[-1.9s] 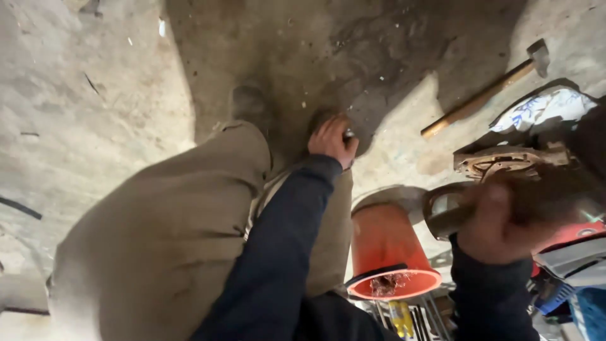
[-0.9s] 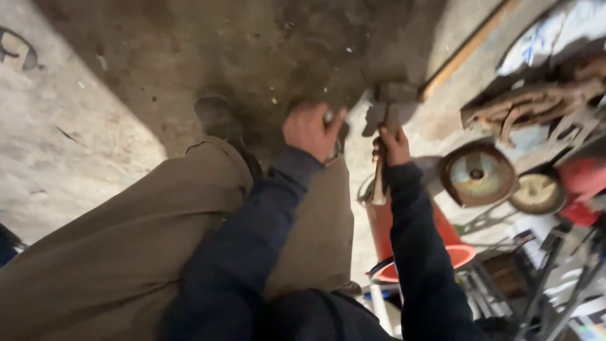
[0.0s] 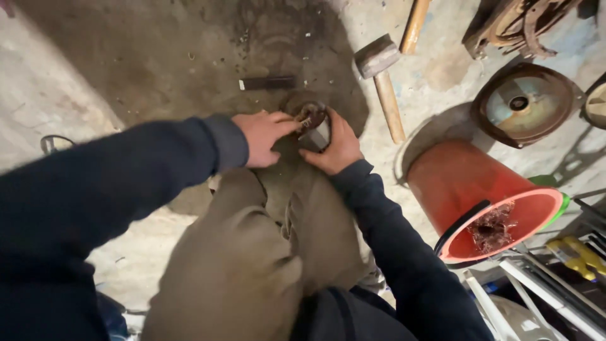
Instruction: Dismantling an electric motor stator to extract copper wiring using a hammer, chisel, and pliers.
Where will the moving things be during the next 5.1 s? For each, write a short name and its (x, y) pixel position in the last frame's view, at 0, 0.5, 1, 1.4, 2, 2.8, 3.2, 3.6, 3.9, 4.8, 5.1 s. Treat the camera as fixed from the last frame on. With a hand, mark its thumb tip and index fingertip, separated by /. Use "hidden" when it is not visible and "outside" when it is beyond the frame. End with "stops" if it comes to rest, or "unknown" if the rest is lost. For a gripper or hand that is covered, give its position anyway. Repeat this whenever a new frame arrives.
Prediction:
cylindrical steel stator core: (314, 131) (292, 127) (272, 134) (288, 128) (287, 131) (283, 104) (280, 92) (285, 90) (283, 92) (301, 75) (297, 76)
ring of copper windings: (307, 115) (259, 99) (224, 82) (131, 13) (129, 40) (129, 40) (129, 40) (129, 40) (129, 40) (137, 42) (191, 60)
left hand: (277, 156)/(299, 124) (255, 95)/(258, 79) (197, 56)/(202, 48) outside (185, 74)/(173, 56) (195, 73)/(196, 84) (240, 100)/(238, 96) (229, 114)/(232, 109) (157, 97)/(165, 92) (167, 80)/(160, 73) (155, 75)/(152, 73)
right hand: (303, 151)/(329, 105) (278, 151)/(313, 102) (259, 160)/(291, 106) (274, 153)/(308, 103) (271, 159)/(302, 107) (270, 129)/(293, 86) (264, 117)/(292, 69) (268, 116)/(300, 69) (268, 118)/(298, 69) (290, 89)/(326, 51) (287, 92)/(321, 48)

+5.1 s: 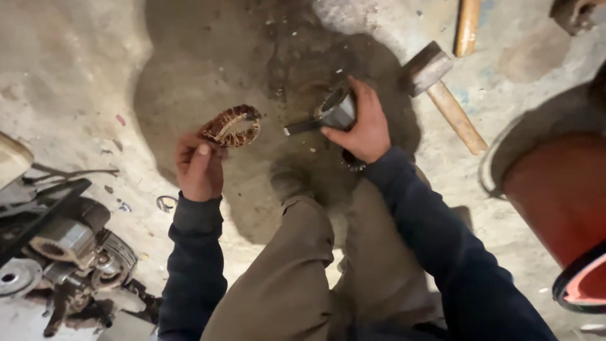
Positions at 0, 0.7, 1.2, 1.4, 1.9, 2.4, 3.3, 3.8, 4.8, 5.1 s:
cylindrical steel stator core: (338, 108) (368, 107) (350, 99) (356, 95) (367, 310) hidden hidden hidden hidden hidden
ring of copper windings: (233, 128) (252, 115) (237, 141) (183, 169) outside hidden hidden hidden hidden hidden
left hand: (206, 150)/(204, 148) (229, 134)/(225, 132) (212, 153)/(210, 149) (156, 188)/(154, 185) outside unknown
right hand: (327, 131)/(353, 79) (365, 137)/(392, 83) (332, 127)/(378, 65) (334, 116)/(376, 69) outside/(410, 232) unknown

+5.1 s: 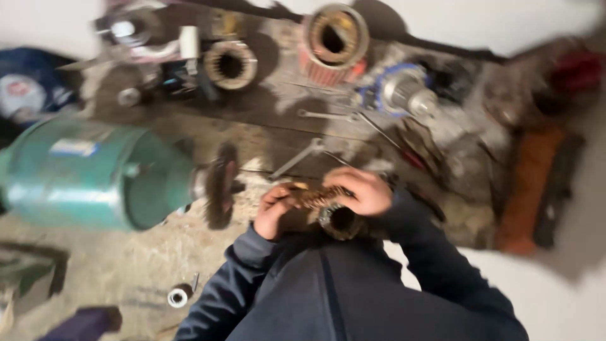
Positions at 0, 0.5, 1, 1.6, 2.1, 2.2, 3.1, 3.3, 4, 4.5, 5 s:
ring of copper windings: (313, 197) (299, 117) (227, 56) stops
left hand: (291, 200)/(293, 197) (290, 207)/(288, 205) (291, 203)/(284, 201) (292, 202)/(296, 202) (316, 238)/(318, 233) (307, 236)/(306, 234) (124, 337)/(129, 329) outside outside outside outside/(3, 305)
right hand: (335, 199)/(328, 182) (304, 113)/(303, 105) (233, 49)/(239, 33) (347, 193)/(344, 177) (328, 228)/(324, 219) (322, 228)/(320, 220) outside/(107, 338) outside outside/(3, 319) (66, 249)/(77, 235) (49, 286)/(61, 269)

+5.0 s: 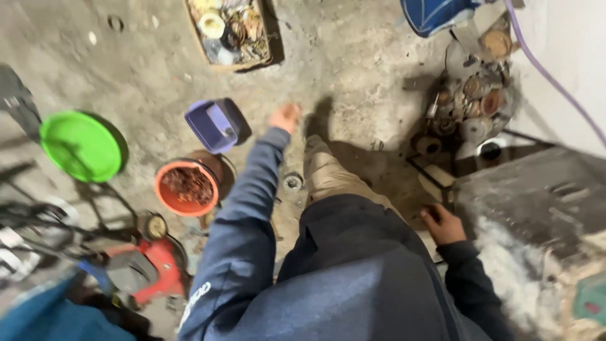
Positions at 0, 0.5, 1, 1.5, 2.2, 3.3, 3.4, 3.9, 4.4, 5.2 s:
left hand: (300, 104)/(298, 107) (379, 176)/(373, 166) (442, 277)/(449, 272) outside outside outside outside outside outside outside
right hand: (423, 213)/(429, 204) (405, 262)/(407, 257) (413, 312)/(412, 306) (431, 336)/(429, 330) outside outside outside outside outside outside

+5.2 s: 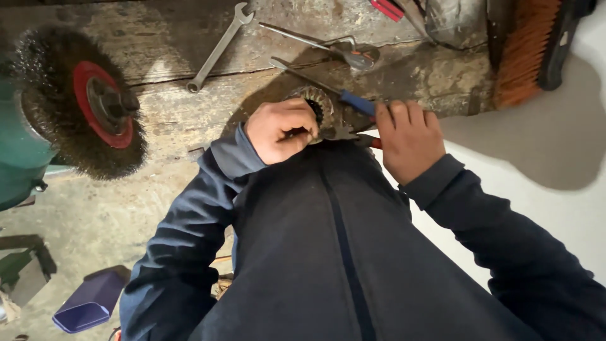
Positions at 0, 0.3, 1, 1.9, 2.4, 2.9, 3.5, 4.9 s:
cylindrical steel stator core: (312, 112) (314, 112) (318, 112) (324, 103) (321, 102) (317, 105) (314, 100) (316, 97)
red and black handled pliers: (362, 135) (362, 135) (358, 124) (377, 120) (368, 100) (356, 86) (355, 84) (356, 93)
left hand: (306, 137)/(314, 133) (312, 119)/(314, 110) (315, 110)/(317, 96) (323, 106)/(325, 100) (327, 108)/(327, 102) (324, 105)/(325, 100) (325, 102)/(327, 96) (329, 109)/(333, 101)
right hand: (375, 134)/(379, 102) (370, 132)/(379, 111) (370, 116)/(369, 108) (398, 128)/(389, 95) (393, 83)/(371, 61) (378, 66)/(355, 47) (378, 61)/(346, 44) (371, 78)/(358, 62)

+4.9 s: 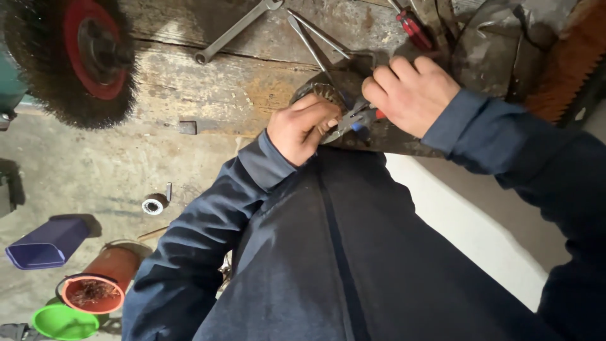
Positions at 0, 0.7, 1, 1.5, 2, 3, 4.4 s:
red and black handled pliers: (363, 113) (363, 111) (365, 114) (369, 104) (363, 107) (366, 119) (131, 232)
left hand: (331, 122)/(337, 114) (331, 126)/(337, 120) (334, 126)/(338, 120) (334, 126)/(337, 122) (325, 123)/(337, 116) (325, 122)/(334, 116) (60, 327)/(65, 326)
right hand: (382, 103)/(373, 83) (389, 95)/(388, 88) (392, 101)/(385, 91) (384, 93)/(363, 63) (383, 102)/(365, 76) (392, 117)/(376, 101) (142, 240)/(121, 224)

